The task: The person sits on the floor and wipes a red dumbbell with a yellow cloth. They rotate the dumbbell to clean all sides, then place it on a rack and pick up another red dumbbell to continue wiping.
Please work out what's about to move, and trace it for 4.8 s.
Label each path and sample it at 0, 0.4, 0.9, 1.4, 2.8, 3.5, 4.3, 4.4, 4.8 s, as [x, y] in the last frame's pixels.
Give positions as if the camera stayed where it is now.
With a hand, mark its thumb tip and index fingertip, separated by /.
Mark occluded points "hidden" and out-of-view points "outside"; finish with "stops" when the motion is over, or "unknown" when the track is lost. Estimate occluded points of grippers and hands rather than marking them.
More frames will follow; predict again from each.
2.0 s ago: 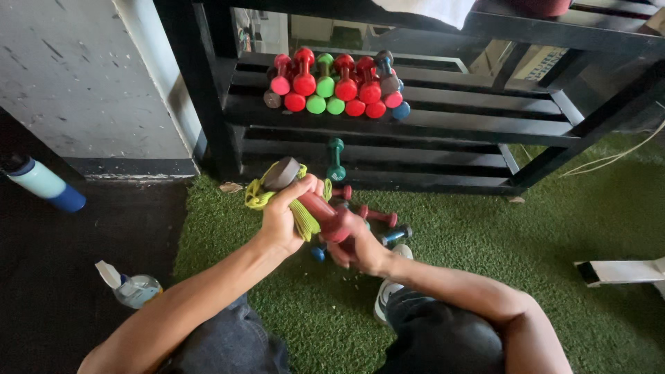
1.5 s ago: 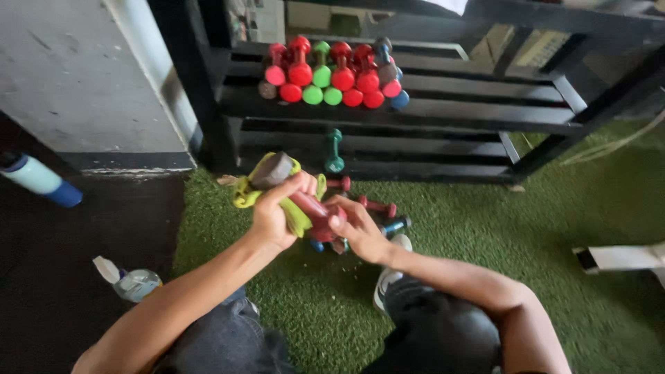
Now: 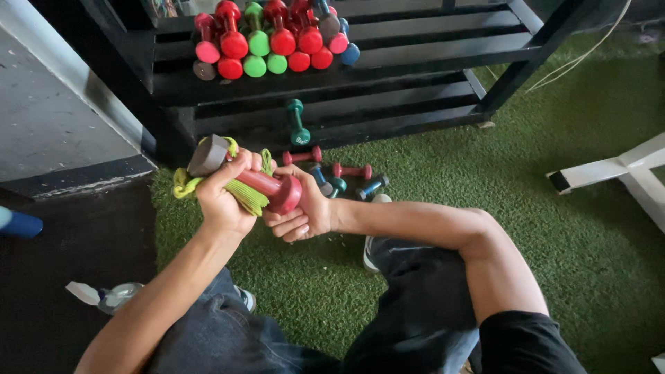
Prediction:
left hand: [243, 163]/[238, 159] [223, 155]/[224, 163] [214, 152]/[225, 161] [222, 147]/[231, 161] [230, 148]/[237, 161] [234, 150]/[246, 164] [247, 158]/[252, 162] [236, 156]/[248, 161] [248, 162]/[253, 151]
right hand: [281, 174]/[276, 222] [270, 194]/[265, 201] [273, 198]/[259, 195] [291, 178]/[266, 217] [293, 174]/[287, 229] [303, 172]/[273, 229] [292, 185]/[260, 209] [271, 218]/[268, 192] [274, 216]/[280, 186]

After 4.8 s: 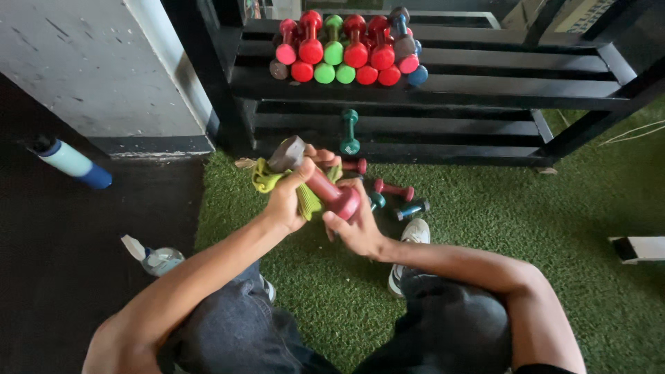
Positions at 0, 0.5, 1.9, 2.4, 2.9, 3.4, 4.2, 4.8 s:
yellow cloth: [299, 191] [304, 172] [289, 179] [294, 181] [293, 185] [298, 185] stops
red dumbbell with grey end: [317, 181] [305, 181] [300, 175] [306, 176] [308, 181] [312, 180] stops
left hand: [312, 164]/[318, 155] [306, 146]/[326, 157] [299, 148]/[294, 164] [304, 148]/[299, 164] [301, 146]/[306, 170] [306, 148]/[311, 170] [311, 153]/[314, 174] [314, 152]/[313, 168]
right hand: [325, 220]/[334, 193] [327, 214]/[326, 194] [353, 182]/[322, 213] [353, 182]/[326, 220] [345, 177]/[343, 201] [326, 218]/[326, 201] [353, 203]/[323, 234] [354, 183]/[333, 233]

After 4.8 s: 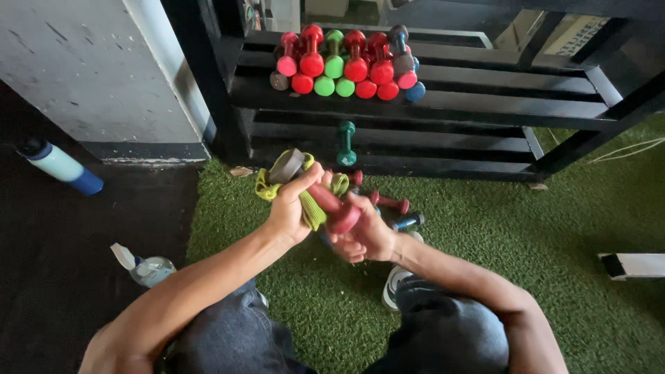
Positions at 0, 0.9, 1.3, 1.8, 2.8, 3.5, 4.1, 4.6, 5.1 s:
yellow cloth: [306, 198] [301, 197] [302, 199] [303, 197] [306, 198] [305, 200] [309, 206] [310, 182] [346, 204]
red dumbbell with grey end: [318, 193] [313, 190] [317, 191] [316, 196] [320, 198] [327, 195] [330, 210] [344, 178] [369, 158]
left hand: [319, 165]/[317, 180] [314, 165]/[310, 182] [323, 171]/[312, 180] [317, 170]/[320, 188] [323, 180]/[319, 186] [332, 179]/[332, 188] [345, 192]/[340, 200] [354, 205]/[338, 176] [364, 207]/[367, 184]
right hand: [356, 196]/[334, 245] [334, 235]/[330, 229] [351, 196]/[333, 239] [342, 210]/[330, 244] [325, 222]/[322, 232] [360, 210]/[329, 234] [329, 246]/[327, 251] [346, 209]/[338, 210] [362, 182]/[359, 180]

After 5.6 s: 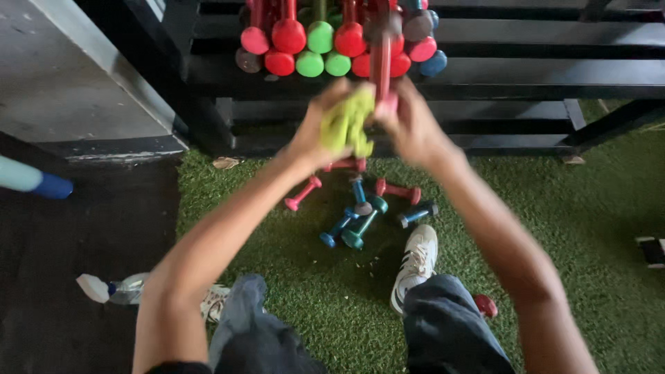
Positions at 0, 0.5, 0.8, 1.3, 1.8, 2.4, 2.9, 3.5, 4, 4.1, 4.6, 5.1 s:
yellow cloth: [348, 122] [357, 9] [351, 14] [357, 39] [378, 97] [302, 241] [269, 344] [301, 319] [301, 291] [302, 284] [291, 300] [329, 224]
red dumbbell with grey end: [383, 64] [381, 1] [379, 2] outside [376, 3] [376, 3] hidden hidden hidden hidden hidden hidden
left hand: [369, 140]/[365, 104] [383, 12]/outside [374, 36]/[375, 12] [369, 43]/outside [359, 105]/[385, 49] [297, 273]/[307, 235] [277, 363]/[286, 338] [283, 340]/[294, 321] [306, 317]/[293, 313] [311, 314]/[297, 307] [297, 322]/[282, 324] [346, 241]/[339, 224]
right hand: [370, 121]/[372, 98] outside/[377, 3] [370, 14]/outside [373, 30]/[375, 12] [375, 55]/[392, 2] [375, 221]/[379, 188] [419, 351]/[397, 318] [351, 213]/[368, 209] [363, 197]/[368, 180] [373, 203]/[378, 185] [391, 226]/[398, 207] [394, 221]/[401, 200]

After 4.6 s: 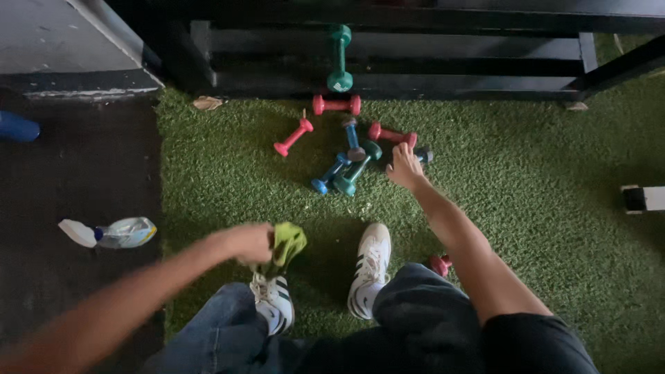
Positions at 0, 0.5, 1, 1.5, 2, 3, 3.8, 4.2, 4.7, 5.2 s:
yellow cloth: [284, 246] [322, 171] [304, 157] [310, 144] [314, 151] [310, 115] [314, 88] [313, 74] [316, 90] [282, 140]
dark red dumbbell: [393, 135] [393, 135] [390, 132] [391, 135] [384, 152] [348, 146] [361, 114] [350, 106] [341, 120] [366, 154]
left hand: [291, 267]/[275, 268] [339, 188]/[332, 171] [334, 163]/[319, 150] [321, 144]/[320, 133] [335, 154]/[332, 150] [354, 144]/[339, 112] [360, 113]/[345, 75] [353, 93]/[344, 79] [348, 115]/[336, 108] [290, 156]/[280, 143]
right hand: [385, 173]/[393, 153] [388, 168]/[397, 147] [387, 154]/[394, 129] [391, 158]/[397, 138] [380, 164]/[382, 176] [362, 144]/[343, 156] [382, 126]/[356, 141] [363, 134]/[361, 122] [340, 151]/[345, 145] [357, 171]/[364, 176]

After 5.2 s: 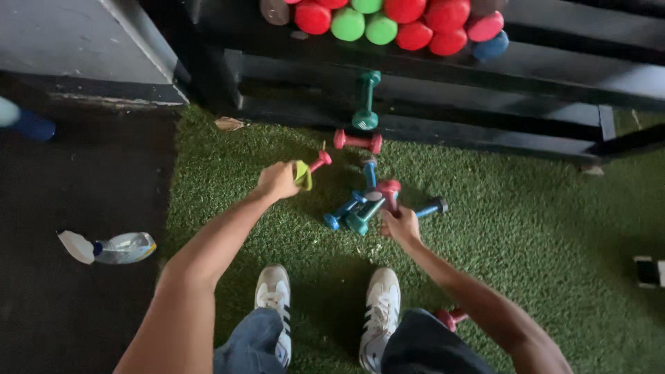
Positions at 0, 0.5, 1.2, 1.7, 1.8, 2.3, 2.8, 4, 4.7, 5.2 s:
yellow cloth: [302, 175] [300, 183] [310, 192] [308, 196] [314, 201] [346, 216] [344, 192] outside outside outside
dark red dumbbell: [391, 204] [404, 208] [398, 210] [398, 210] [398, 210] [398, 210] hidden hidden hidden hidden
small pink dumbbell: [314, 166] [313, 165] [317, 176] [321, 183] [330, 192] [377, 193] [383, 207] outside outside outside
left hand: [309, 192]/[300, 177] [294, 192]/[301, 172] [309, 207]/[309, 186] [332, 200]/[327, 194] [339, 210]/[332, 205] [364, 195]/[366, 201] [378, 182]/[384, 170] outside outside outside
right hand: [376, 217]/[382, 223] [393, 216]/[399, 226] [359, 219]/[361, 212] [336, 204]/[331, 221] [337, 196]/[327, 218] [366, 205]/[361, 214] [373, 226]/[373, 247] outside outside outside

